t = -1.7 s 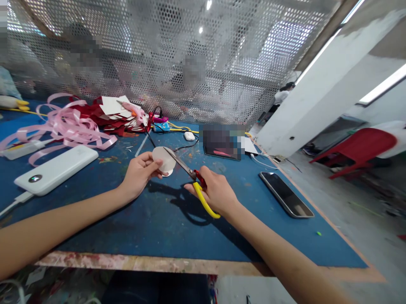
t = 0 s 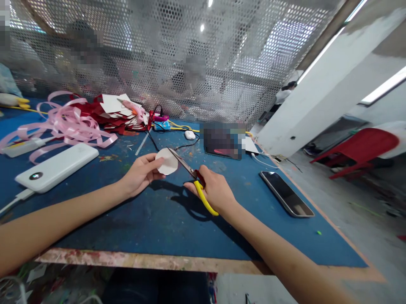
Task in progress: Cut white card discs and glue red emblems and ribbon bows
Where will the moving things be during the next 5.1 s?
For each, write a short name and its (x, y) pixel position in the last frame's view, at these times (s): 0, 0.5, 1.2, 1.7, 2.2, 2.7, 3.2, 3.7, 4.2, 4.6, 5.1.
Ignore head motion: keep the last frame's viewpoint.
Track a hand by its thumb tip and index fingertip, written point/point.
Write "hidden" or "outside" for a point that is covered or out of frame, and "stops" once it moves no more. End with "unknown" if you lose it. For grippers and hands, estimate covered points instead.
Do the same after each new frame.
white card disc: (166, 161) (162, 160) (163, 166) (161, 161) (160, 159) (160, 161) (166, 166) (166, 168) (167, 171) (164, 165) (164, 166)
left hand: (166, 159)/(167, 159) (167, 160)/(167, 162) (166, 165)/(166, 170) (166, 160)/(164, 162) (163, 158)/(162, 159) (165, 159)/(162, 162) (169, 165)/(161, 165) (173, 170)/(164, 165) (174, 175)/(167, 169) (169, 168)/(160, 165) (170, 169)/(165, 163)
right hand: (186, 180)/(197, 179) (186, 181)/(198, 180) (182, 188)/(199, 180) (184, 183)/(199, 182) (184, 182)/(199, 183) (186, 180)/(200, 183) (186, 182)/(197, 170) (178, 192)/(192, 176) (178, 193)/(194, 180) (179, 193)/(196, 178) (182, 185)/(195, 180)

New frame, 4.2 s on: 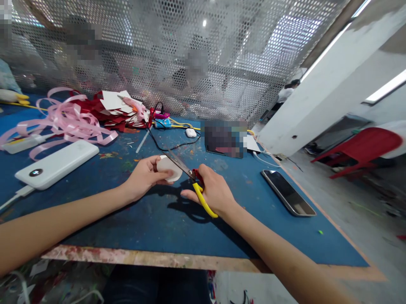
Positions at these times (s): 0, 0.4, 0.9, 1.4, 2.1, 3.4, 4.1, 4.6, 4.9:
white card disc: (169, 169) (165, 163) (165, 164) (164, 160) (163, 160) (169, 168) (168, 167) (167, 164) (165, 162)
left hand: (176, 173)/(168, 166) (171, 166)/(162, 163) (172, 166)/(167, 161) (167, 161)/(160, 159) (167, 161)/(166, 158) (174, 169)/(157, 169) (172, 168)/(160, 167) (169, 165)/(159, 165) (168, 163)/(157, 163)
right hand: (179, 191)/(195, 178) (181, 191)/(197, 176) (184, 183)/(196, 178) (186, 180)/(200, 178) (189, 177)/(201, 177) (180, 195)/(191, 173) (180, 194)/(195, 179) (182, 191)/(197, 179) (182, 190)/(199, 180)

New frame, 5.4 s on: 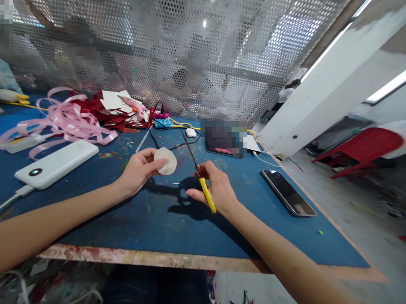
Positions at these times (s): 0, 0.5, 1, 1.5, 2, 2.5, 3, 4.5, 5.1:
scissors with yellow and red handles: (199, 171) (192, 174) (191, 176) (192, 176) (193, 177) (190, 175) (190, 177) (195, 176) (191, 174)
white card disc: (165, 161) (168, 169) (168, 169) (166, 166) (164, 163) (163, 163) (168, 172) (162, 162) (169, 172)
left hand: (167, 160)/(162, 159) (169, 168)/(156, 170) (170, 169)/(156, 170) (170, 166)/(159, 166) (167, 162)/(160, 164) (168, 162)/(165, 162) (171, 169)/(171, 165) (166, 160)/(163, 159) (173, 171)/(170, 168)
right hand: (183, 191)/(196, 173) (179, 194)/(190, 170) (179, 197)/(192, 178) (181, 191)/(196, 181) (182, 187)/(195, 182) (177, 194)/(192, 178) (176, 199)/(187, 176) (180, 188)/(198, 183) (177, 196)/(192, 174)

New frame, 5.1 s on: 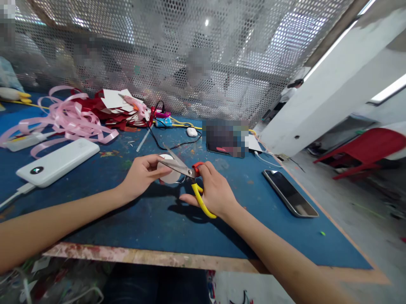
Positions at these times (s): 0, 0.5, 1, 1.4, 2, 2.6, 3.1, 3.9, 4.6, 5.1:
scissors with yellow and red handles: (192, 174) (191, 176) (193, 176) (193, 173) (190, 175) (192, 175) (202, 166) (191, 172) stops
left hand: (174, 170)/(171, 168) (172, 170)/(169, 170) (170, 168)/(168, 165) (174, 171)/(172, 168) (173, 171)/(171, 167) (170, 167)/(168, 166) (170, 161)/(170, 161) (171, 167)/(167, 164) stops
right hand: (178, 195)/(193, 174) (177, 195)/(193, 178) (181, 193)/(198, 178) (179, 196)/(194, 171) (178, 194)/(192, 177) (179, 195)/(195, 176) (191, 177)/(207, 172) (185, 183)/(197, 170) (183, 186)/(198, 174) (184, 186)/(199, 176)

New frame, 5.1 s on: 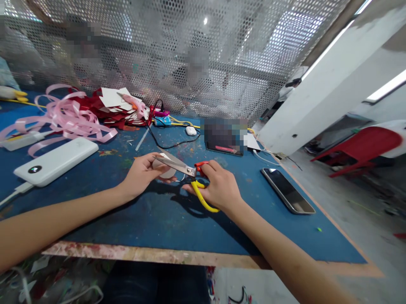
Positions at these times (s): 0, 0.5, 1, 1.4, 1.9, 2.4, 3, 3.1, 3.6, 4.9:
scissors with yellow and red handles: (191, 172) (191, 173) (192, 173) (192, 173) (196, 165) (190, 171) (188, 174) stops
left hand: (172, 166)/(168, 162) (170, 166)/(168, 161) (169, 165)/(167, 161) (168, 164)/(167, 160) (174, 168)/(169, 165) (175, 170)/(168, 169) (177, 173)/(170, 171) (177, 173)/(171, 170) (172, 171)/(171, 166) (165, 173)/(168, 170)
right hand: (184, 184)/(198, 174) (184, 183)/(199, 176) (184, 182)/(200, 176) (186, 180)/(202, 177) (182, 184)/(196, 167) (180, 188)/(194, 168) (180, 190)/(193, 174) (180, 190)/(194, 175) (180, 192)/(196, 175) (182, 188)/(198, 176)

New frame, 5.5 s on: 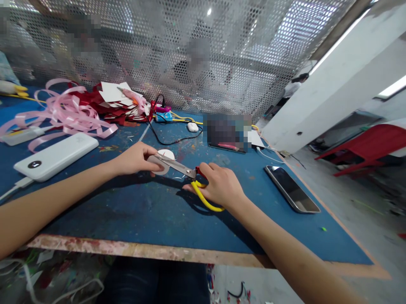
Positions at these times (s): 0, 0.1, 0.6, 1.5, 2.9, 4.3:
white card disc: (158, 165) (158, 165) (157, 163) (158, 155) (168, 170) (166, 168)
left hand: (164, 170)/(164, 168) (163, 170)/(164, 168) (163, 167)/(163, 165) (163, 155)/(163, 156) (176, 172)/(168, 172) (172, 170)/(169, 169)

